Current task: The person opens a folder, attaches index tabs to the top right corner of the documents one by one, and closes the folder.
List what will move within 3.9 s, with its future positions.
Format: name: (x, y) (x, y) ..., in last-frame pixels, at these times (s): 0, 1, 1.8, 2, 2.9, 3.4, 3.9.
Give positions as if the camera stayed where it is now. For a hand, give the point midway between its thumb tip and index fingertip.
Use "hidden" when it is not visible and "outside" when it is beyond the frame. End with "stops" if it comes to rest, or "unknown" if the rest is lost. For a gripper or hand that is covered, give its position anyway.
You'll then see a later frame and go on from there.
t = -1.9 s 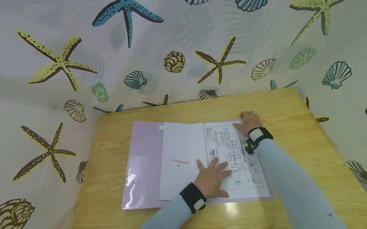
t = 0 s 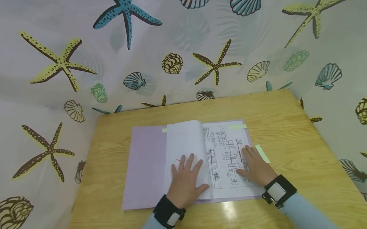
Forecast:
left hand: (206, 170) (188, 174) stops

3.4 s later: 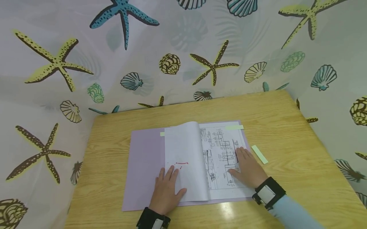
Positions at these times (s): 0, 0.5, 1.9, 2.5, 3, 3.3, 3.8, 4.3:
pale green index tab: (235, 127) (233, 129) (227, 114) (161, 122) (157, 132) stops
white sheet with technical drawing and red line: (227, 160) (224, 160) (223, 157) (183, 160) stops
left hand: (183, 176) (184, 176) (178, 172) (166, 169) (161, 168) (168, 169) (169, 169) (165, 167)
right hand: (232, 157) (229, 158) (225, 156) (199, 157) (197, 160) (196, 161) stops

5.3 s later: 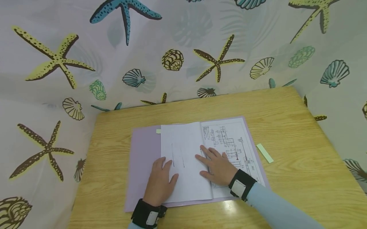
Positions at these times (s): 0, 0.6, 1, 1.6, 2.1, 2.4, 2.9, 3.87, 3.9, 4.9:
pad of pale green index tabs: (265, 153) (265, 153) (265, 153) (265, 153) (265, 153) (264, 152) (264, 152) (231, 154) (230, 154) (210, 164)
left hand: (176, 165) (197, 161) (194, 160) (196, 160) (200, 159) (200, 159) (199, 157) (201, 157) (201, 157) (211, 161)
right hand: (198, 162) (198, 162) (198, 161) (221, 152) (263, 147) (264, 149) (262, 151) (232, 156) (230, 157) (212, 165)

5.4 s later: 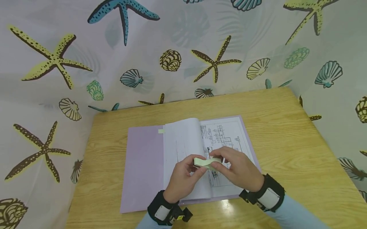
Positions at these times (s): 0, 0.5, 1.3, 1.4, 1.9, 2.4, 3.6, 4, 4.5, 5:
pad of pale green index tabs: (206, 163) (204, 164) (209, 158) (209, 158) (209, 160) (212, 157) (262, 139) (260, 145) (259, 143) (261, 146)
pale green index tab: hidden (211, 159) (207, 162) (207, 163) (206, 163) (203, 162) (198, 164) stops
left hand: (207, 161) (205, 161) (208, 166) (209, 169) (207, 167) (200, 166) (193, 168) stops
right hand: (209, 158) (212, 154) (210, 157) (210, 157) (210, 158) (214, 156) (263, 138) (262, 146) (260, 144) (247, 142)

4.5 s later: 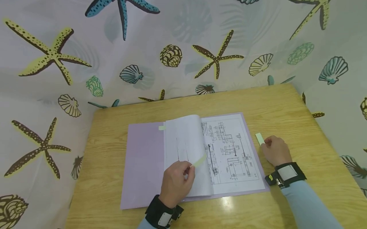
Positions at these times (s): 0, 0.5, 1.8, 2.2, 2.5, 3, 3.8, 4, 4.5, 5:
pale green index tab: (199, 162) (200, 161) (209, 163) (211, 165) (213, 166) (218, 164) (241, 122) (238, 120) stops
left hand: (194, 166) (195, 165) (209, 167) (207, 161) (208, 164) (211, 162) (225, 180) stops
right hand: (262, 141) (248, 139) (206, 163) (212, 163) (214, 163) (214, 160) (237, 121) stops

